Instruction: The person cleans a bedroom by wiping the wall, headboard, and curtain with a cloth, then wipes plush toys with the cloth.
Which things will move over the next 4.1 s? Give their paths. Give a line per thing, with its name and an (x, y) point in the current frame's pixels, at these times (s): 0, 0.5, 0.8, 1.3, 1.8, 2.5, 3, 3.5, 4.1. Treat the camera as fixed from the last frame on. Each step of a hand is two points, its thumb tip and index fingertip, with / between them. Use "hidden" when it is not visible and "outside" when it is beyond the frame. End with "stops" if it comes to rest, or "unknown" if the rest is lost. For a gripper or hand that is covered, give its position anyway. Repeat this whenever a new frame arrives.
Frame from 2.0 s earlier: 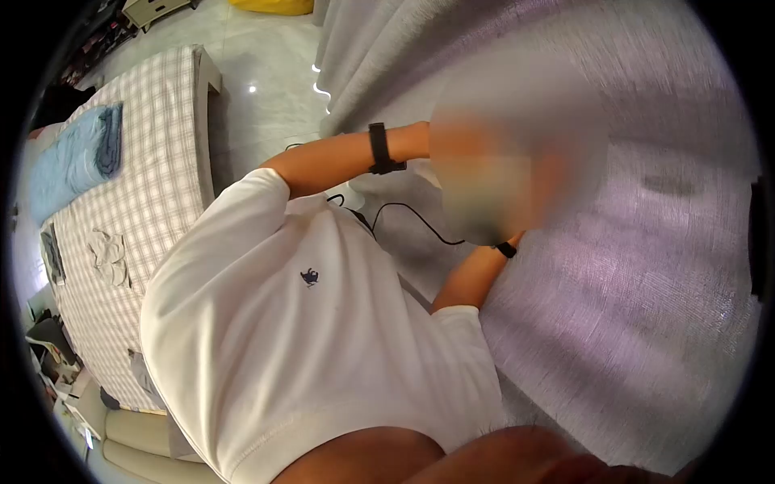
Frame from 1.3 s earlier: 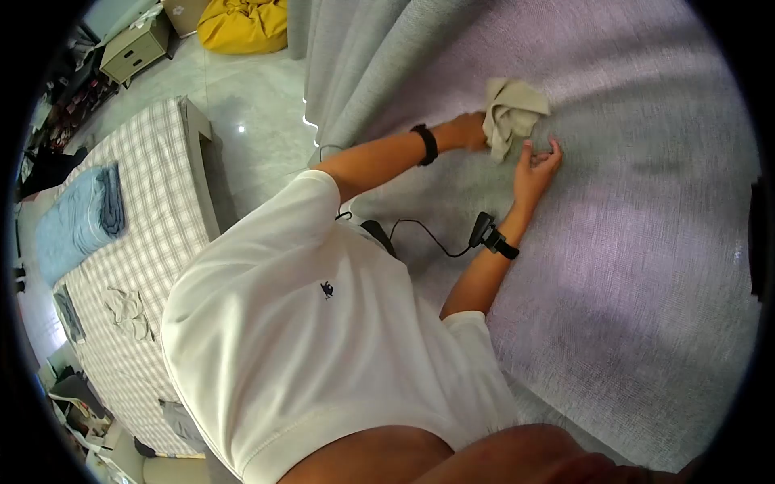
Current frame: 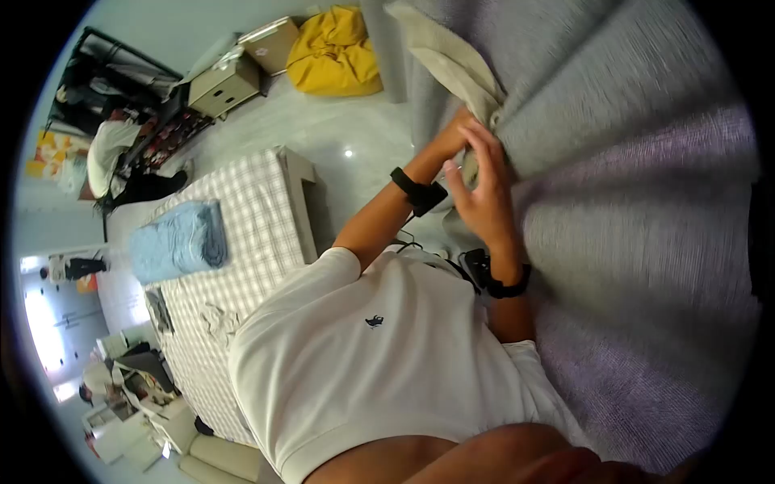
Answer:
off-white cleaning cloth: (458, 67) (449, 76) (470, 8) outside (484, 1) outside (466, 10) (481, 20) (467, 7)
left hand: (481, 119)/(489, 105) (450, 72)/(458, 73) (473, 44)/(467, 40) outside (485, 19)/(492, 15) outside (467, 19)/(474, 14) (479, 26)/(481, 28) (462, 16)/(471, 12)
right hand: (455, 162)/(469, 126) (516, 127)/(550, 111) (451, 100)/(460, 88) (516, 34)/(543, 20) (459, 13)/(485, 2) (504, 18)/(536, 9) (506, 24)/(539, 15) (492, 51)/(518, 39) (486, 47)/(497, 43)

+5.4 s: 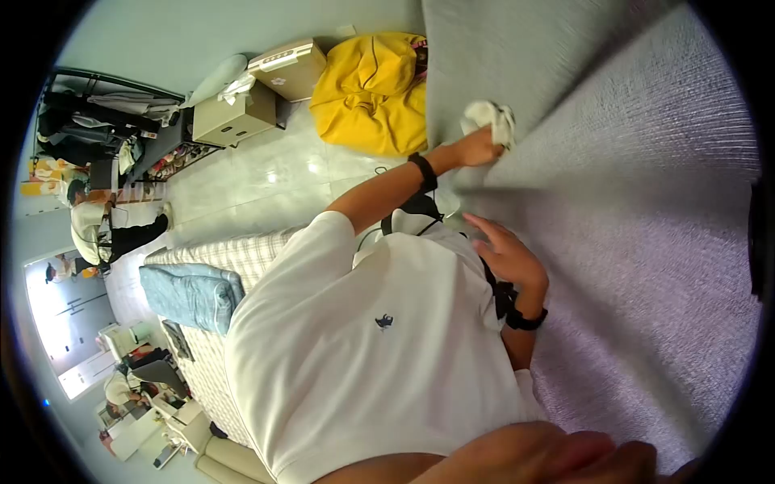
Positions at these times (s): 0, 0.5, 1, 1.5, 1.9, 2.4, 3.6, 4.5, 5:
off-white cleaning cloth: (489, 121) (493, 128) (527, 23) (527, 24) outside (514, 16) (503, 10) (549, 3) outside
left hand: (502, 144)/(502, 138) (489, 132)/(495, 134) (517, 24)/(526, 22) (530, 26)/(536, 21) outside (543, 31)/(547, 16) (512, 5)/(519, 13) (549, 36)/(558, 26) (575, 35)/(585, 15)
right hand: (481, 239)/(480, 211) (519, 103)/(551, 91) (551, 141)/(575, 137) (541, 77)/(567, 74) (554, 21)/(577, 30) (556, 18)/(580, 31) (546, 26)/(588, 50) (578, 59)/(579, 70) (573, 67)/(573, 73)

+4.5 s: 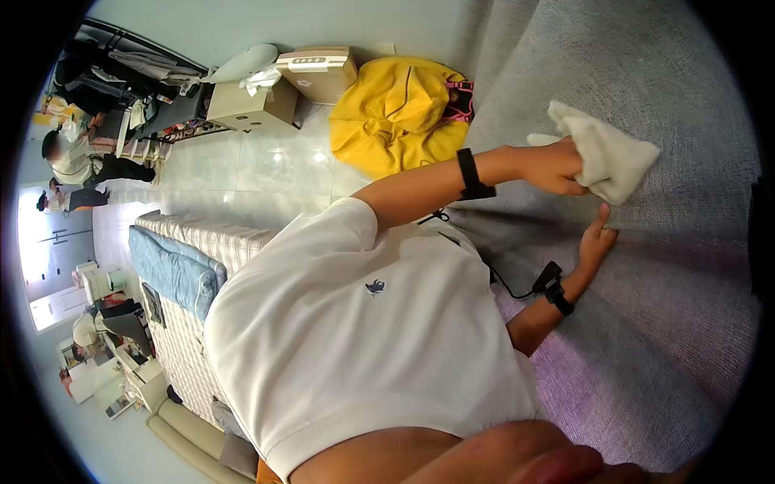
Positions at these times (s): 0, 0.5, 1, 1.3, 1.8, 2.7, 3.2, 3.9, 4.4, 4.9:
off-white cleaning cloth: (605, 154) (645, 196) (556, 183) (548, 166) (468, 176) (269, 157) (209, 147) (224, 75) (216, 70) (266, 50)
left hand: (586, 193)/(601, 185) (606, 244)/(632, 217) (548, 192)/(558, 174) (547, 192)/(555, 167) (458, 179)/(464, 176) (253, 173)/(259, 163) (214, 161)/(218, 157) (214, 88)/(224, 88) (208, 73)/(214, 72) (234, 74)/(234, 71)
right hand: (605, 204)/(602, 205) (596, 205)/(596, 203) (593, 201)/(590, 200) (596, 202)/(576, 212) (558, 191)/(549, 205) (279, 167)/(280, 150) (212, 157)/(204, 145) (224, 81)/(223, 73) (219, 68)/(226, 69) (264, 50)/(270, 45)

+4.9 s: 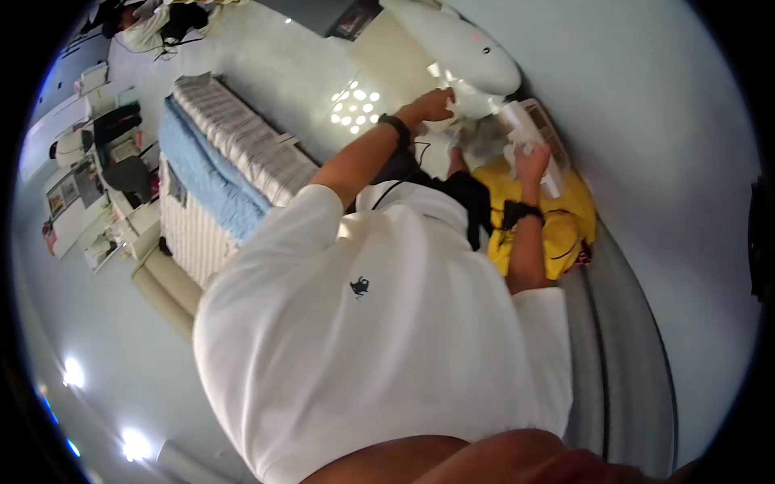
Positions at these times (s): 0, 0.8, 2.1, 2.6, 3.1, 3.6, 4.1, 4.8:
off-white cleaning cloth: (518, 148) (510, 208) (518, 194) (462, 244) (407, 289) (406, 300) (394, 281) (365, 319)
pale blue plush whale: (463, 51) (459, 47) (440, 109) (428, 240) (374, 245) (282, 227) (291, 249) (288, 263)
left hand: (451, 115)/(453, 100) (480, 62)/(470, 80) (387, 219)/(394, 200) (378, 295)/(323, 261) (330, 285)/(312, 280) (289, 268)/(279, 263) (285, 281)/(285, 265) (259, 290)/(255, 269)
right hand: (517, 146)/(528, 143) (514, 205)/(516, 194) (523, 147)/(508, 136) (441, 237)/(439, 209) (392, 288)/(397, 248) (372, 292)/(360, 251) (371, 276)/(370, 220) (344, 320)/(309, 285)

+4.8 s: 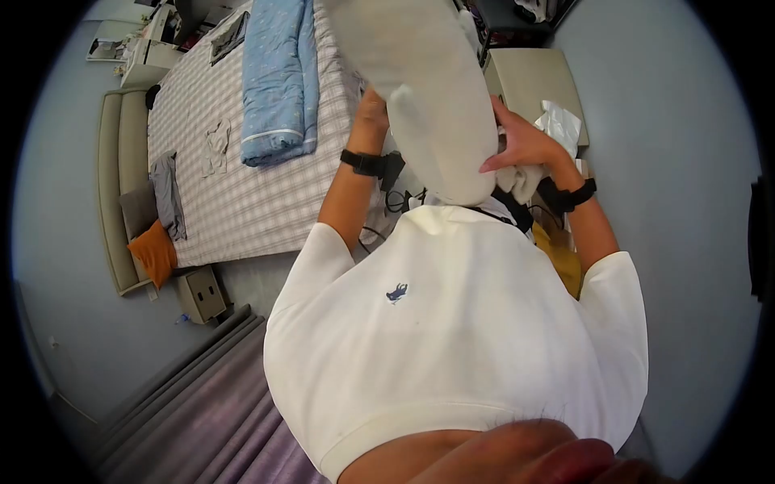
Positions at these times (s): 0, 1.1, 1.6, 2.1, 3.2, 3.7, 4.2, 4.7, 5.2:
off-white cleaning cloth: (518, 179) (536, 145) (478, 143) (435, 163) (590, 153) (566, 168) (534, 155) (552, 181) (547, 188)
pale blue plush whale: (424, 91) (480, 60) (420, 66) (362, 116) (508, 86) (528, 108) (487, 78) (495, 90) (493, 74)
left hand: (395, 69)/(402, 56) (454, 109)/(454, 90) (394, 113)/(386, 85) (372, 164)/(346, 136) (394, 113)/(394, 87) (428, 123)/(437, 104) (336, 93)/(354, 75) (347, 90)/(376, 73) (399, 104)/(367, 44)
right hand: (483, 171)/(476, 105) (495, 117)/(494, 73) (442, 106)/(440, 84) (383, 138)/(380, 127) (623, 115)/(621, 98) (611, 103)/(601, 86) (601, 99)/(565, 78) (608, 126)/(592, 104) (554, 151)/(563, 129)

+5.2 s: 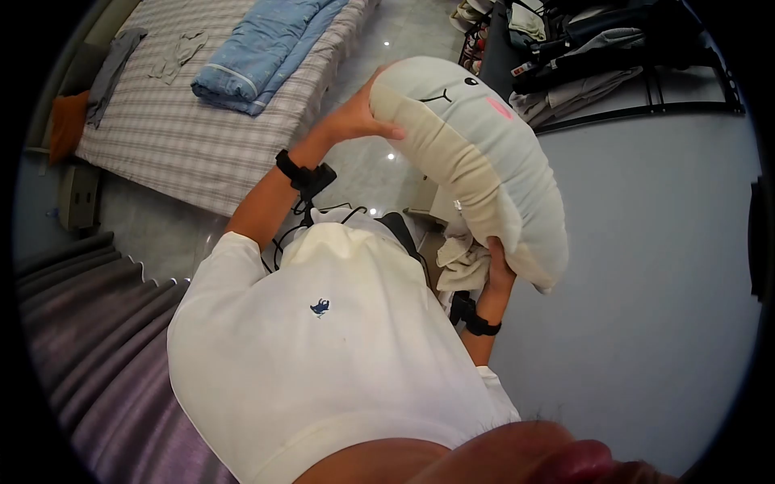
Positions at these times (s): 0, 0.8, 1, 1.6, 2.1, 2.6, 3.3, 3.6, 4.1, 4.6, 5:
off-white cleaning cloth: (461, 263) (465, 284) (466, 290) (464, 275) (479, 256) (493, 268) (524, 215) (562, 209) (532, 163) (543, 109) (541, 117)
pale blue plush whale: (482, 157) (489, 200) (469, 177) (518, 231) (521, 211) (505, 132) (485, 126) (497, 130) (477, 99) (482, 43) (503, 51)
left hand: (404, 134)/(412, 67) (379, 244)/(439, 206) (388, 158)/(417, 119) (398, 214)/(414, 182) (460, 205)/(485, 161) (511, 135)/(497, 125) (456, 123)/(446, 115) (341, 55)/(358, 48) (435, 29)/(428, 22) outside (499, 16)/(488, 1)
right hand: (484, 237)/(499, 224) (522, 257)/(522, 240) (515, 251)/(515, 232) (504, 248)/(522, 233) (501, 229)/(511, 213) (496, 237)/(514, 218) (534, 179)/(547, 162) (561, 179)/(569, 151) (533, 121)/(533, 104) (557, 63)/(556, 51) (567, 74)/(569, 67)

